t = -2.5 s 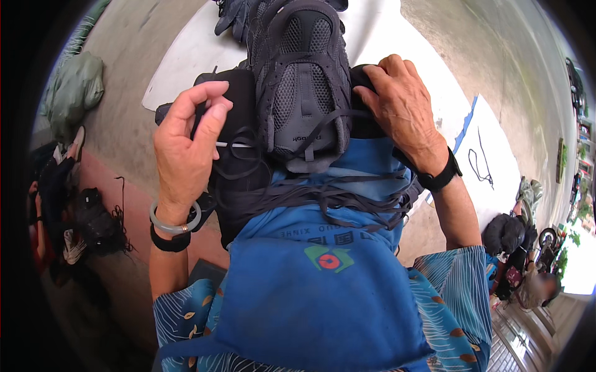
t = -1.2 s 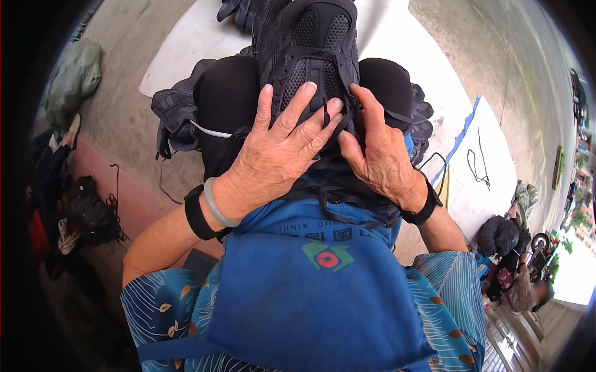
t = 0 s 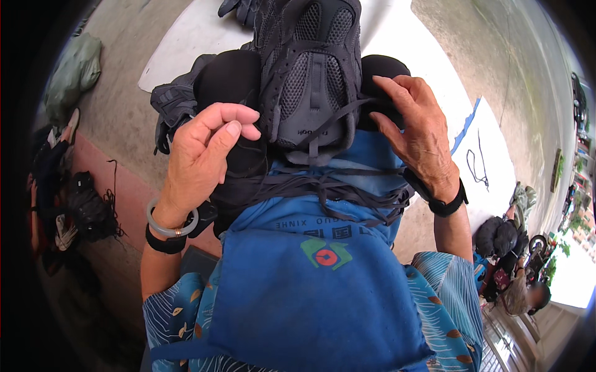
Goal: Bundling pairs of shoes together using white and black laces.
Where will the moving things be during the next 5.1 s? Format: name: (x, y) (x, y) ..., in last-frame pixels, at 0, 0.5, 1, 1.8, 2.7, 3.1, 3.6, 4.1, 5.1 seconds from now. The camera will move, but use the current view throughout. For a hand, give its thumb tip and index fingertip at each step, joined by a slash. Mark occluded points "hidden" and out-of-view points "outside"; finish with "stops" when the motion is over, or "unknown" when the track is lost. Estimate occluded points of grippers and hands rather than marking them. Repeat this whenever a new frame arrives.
black shoelace: (328, 121) (323, 88) (199, 109) (165, 126) (422, 264) stops
dark grey flat shoelace: hidden hidden hidden hidden hidden (386, 168) (388, 170) (497, 173) (296, 82)
left hand: (235, 124)/(251, 118) (285, 170)/(294, 59) (56, 104)/(62, 93) (203, 139)/(211, 139) (210, 110)/(220, 92) (258, 169)/(259, 152) (294, 198)/(305, 175) (324, 206)/(344, 151) (75, 135)/(81, 157)
right hand: (385, 112)/(381, 84) (280, 106)/(261, 47) (229, 163)/(239, 162) (220, 204)/(239, 142) (441, 232)/(439, 234) (426, 166)/(423, 165) (409, 170)/(409, 167) (548, 182)/(550, 159) (527, 137)/(520, 130)

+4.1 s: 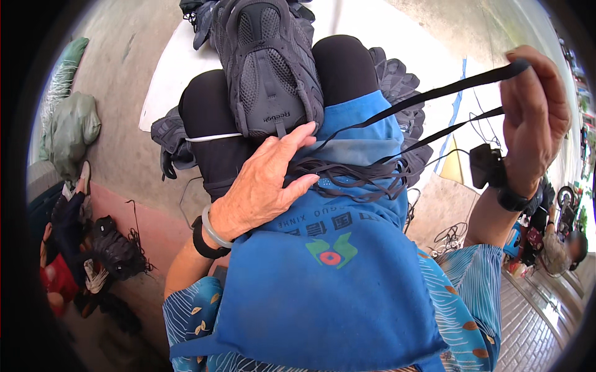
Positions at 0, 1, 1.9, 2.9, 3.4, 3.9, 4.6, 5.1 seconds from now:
dark grey flat shoelace: (456, 86) (257, 81) (255, 90) (238, 89) (262, 91) (250, 90) (268, 85) (264, 89)
dark grey mesh shoe upper: (267, 70) (267, 70) (267, 70) (273, 74) (279, 73) (274, 71) (275, 64) (268, 72)
left hand: (310, 183)/(311, 124) (89, 170)/(97, 187) (171, 119)/(181, 107) (208, 158)/(212, 151) (229, 157)/(223, 146) (212, 116)/(209, 111) (265, 136)/(268, 95) (259, 140)/(263, 110)
right hand: (517, 71)/(505, 47) (514, 74)/(505, 71) (365, 139)/(361, 126) (285, 64)/(278, 48) (356, 70)/(356, 64) (293, 82)/(286, 55) (307, 108)/(298, 60) (307, 112)/(309, 71)

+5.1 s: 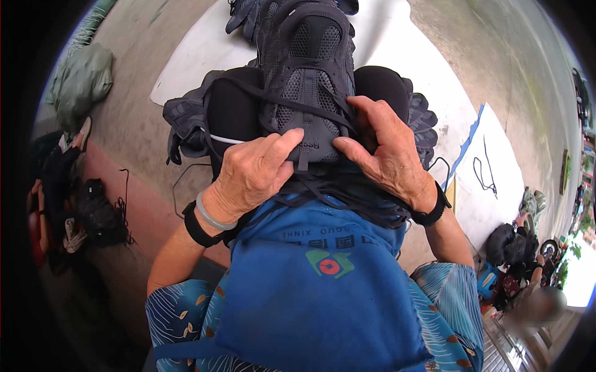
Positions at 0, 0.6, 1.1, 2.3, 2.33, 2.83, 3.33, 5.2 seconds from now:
dark grey flat shoelace: (303, 108) (300, 106) (316, 115) stops
left hand: (284, 156)/(298, 131) (250, 80)/(259, 74) (290, 100)/(278, 98) (302, 72)/(291, 77) (303, 72)/(291, 77) (304, 78)/(287, 77) (305, 76)/(289, 76) (300, 79)/(282, 79)
right hand: (341, 143)/(353, 102) (352, 92)/(350, 81) (348, 90)/(347, 79) (344, 76)/(349, 74) (345, 77)/(351, 75) (332, 86)/(335, 77) (340, 77)/(338, 72) (333, 74)/(332, 70)

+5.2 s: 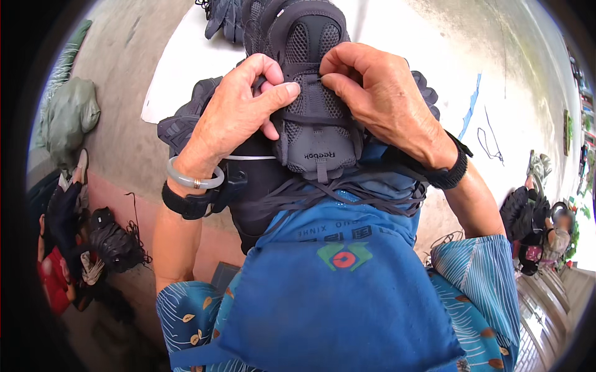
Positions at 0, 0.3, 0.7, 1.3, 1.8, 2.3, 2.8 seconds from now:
left hand: (297, 86)/(277, 88) (298, 88)/(277, 91) (301, 88)/(276, 91) (309, 97)/(269, 98) (295, 86)/(289, 72) (248, 97)/(244, 100) (223, 97)/(240, 77)
right hand: (332, 76)/(331, 72) (337, 77)/(334, 71) (335, 74)/(336, 61) (330, 84)/(337, 81) (352, 93)/(356, 69) (360, 84)/(351, 59) (288, 232)/(260, 225)

